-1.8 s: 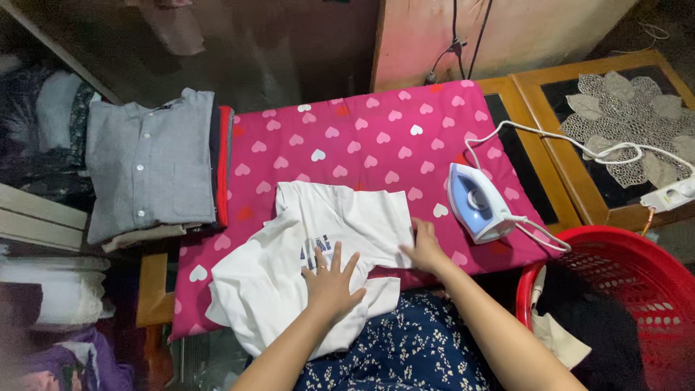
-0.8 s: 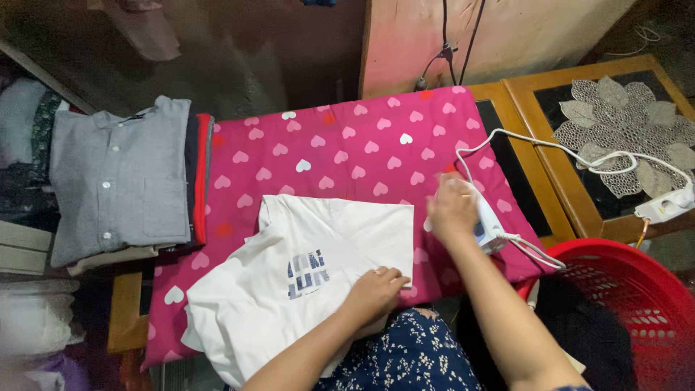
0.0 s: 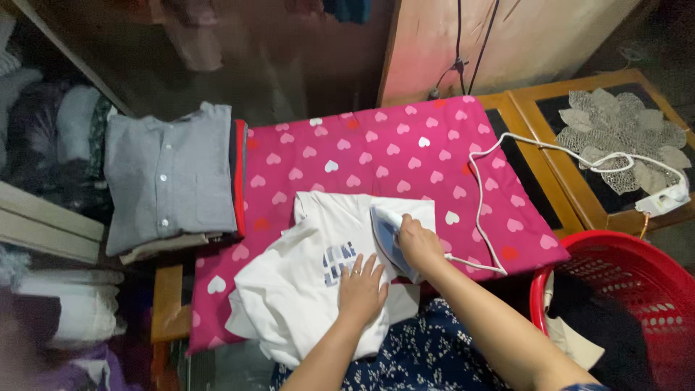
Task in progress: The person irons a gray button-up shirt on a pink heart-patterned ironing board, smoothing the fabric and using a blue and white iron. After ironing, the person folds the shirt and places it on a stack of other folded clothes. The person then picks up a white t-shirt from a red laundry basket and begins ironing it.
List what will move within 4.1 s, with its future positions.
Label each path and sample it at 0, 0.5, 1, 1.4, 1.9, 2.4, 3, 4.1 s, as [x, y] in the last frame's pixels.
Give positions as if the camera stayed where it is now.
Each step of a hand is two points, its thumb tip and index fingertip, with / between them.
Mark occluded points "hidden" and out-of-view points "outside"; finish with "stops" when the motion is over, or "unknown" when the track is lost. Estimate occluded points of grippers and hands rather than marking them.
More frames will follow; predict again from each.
blue and white iron: [395, 241] [396, 256] [384, 226] [397, 256] [424, 215] [428, 272] [409, 238] [399, 264]
left hand: [385, 287]/[381, 265] [382, 282]/[373, 258] [379, 280]/[371, 255] stops
right hand: [399, 235]/[408, 223] [403, 245]/[408, 236] [390, 214]/[396, 208] [402, 243]/[409, 234] [431, 207]/[438, 199] [442, 267]/[440, 258] [411, 230]/[424, 219] [397, 253]/[412, 245]

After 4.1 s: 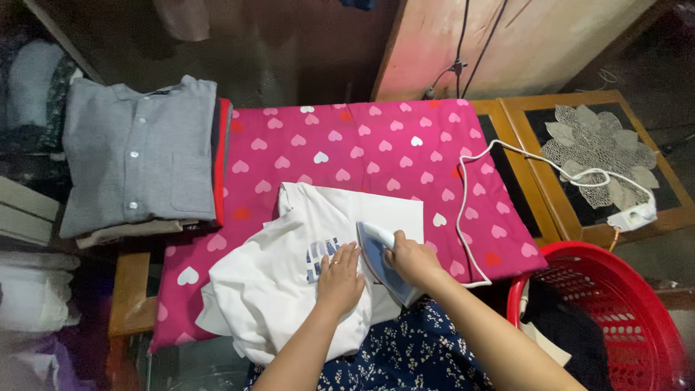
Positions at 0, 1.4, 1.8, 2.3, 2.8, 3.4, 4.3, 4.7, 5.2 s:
blue and white iron: [387, 261] [388, 242] [385, 258] [399, 260] [429, 250] [375, 229] [406, 226] [423, 253] [395, 223]
left hand: [361, 277]/[356, 248] [373, 289]/[362, 284] [368, 288]/[360, 288] [368, 287]/[361, 288] [368, 285]/[361, 287] [367, 286]/[363, 269] [366, 281]/[365, 270] stops
right hand: [385, 250]/[400, 242] [386, 233]/[403, 227] [387, 252]/[402, 246] [396, 252]/[413, 245] [425, 241]/[444, 235] [375, 221]/[389, 213] [414, 217]/[424, 210] [425, 250]/[431, 234] [403, 217]/[405, 210]

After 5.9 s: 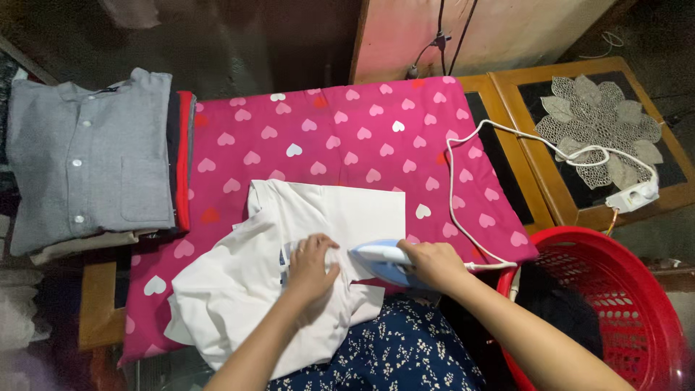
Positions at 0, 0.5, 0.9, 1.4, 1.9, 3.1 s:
white t-shirt: [280, 272] [297, 274] [301, 294] [307, 258] [318, 111] [320, 203]
blue and white iron: [393, 263] [445, 212] [464, 206] [464, 206] [464, 206] [455, 207]
left hand: [335, 265]/[334, 246] [285, 225]/[265, 188] [284, 308]/[278, 253] [282, 254]/[290, 228] [271, 121]/[269, 104] [327, 292]/[333, 285]
right hand: [403, 262]/[403, 245] [445, 204]/[461, 192] [384, 217]/[383, 188] [403, 190]/[403, 184] [447, 146]/[452, 144] [462, 205]/[472, 189]

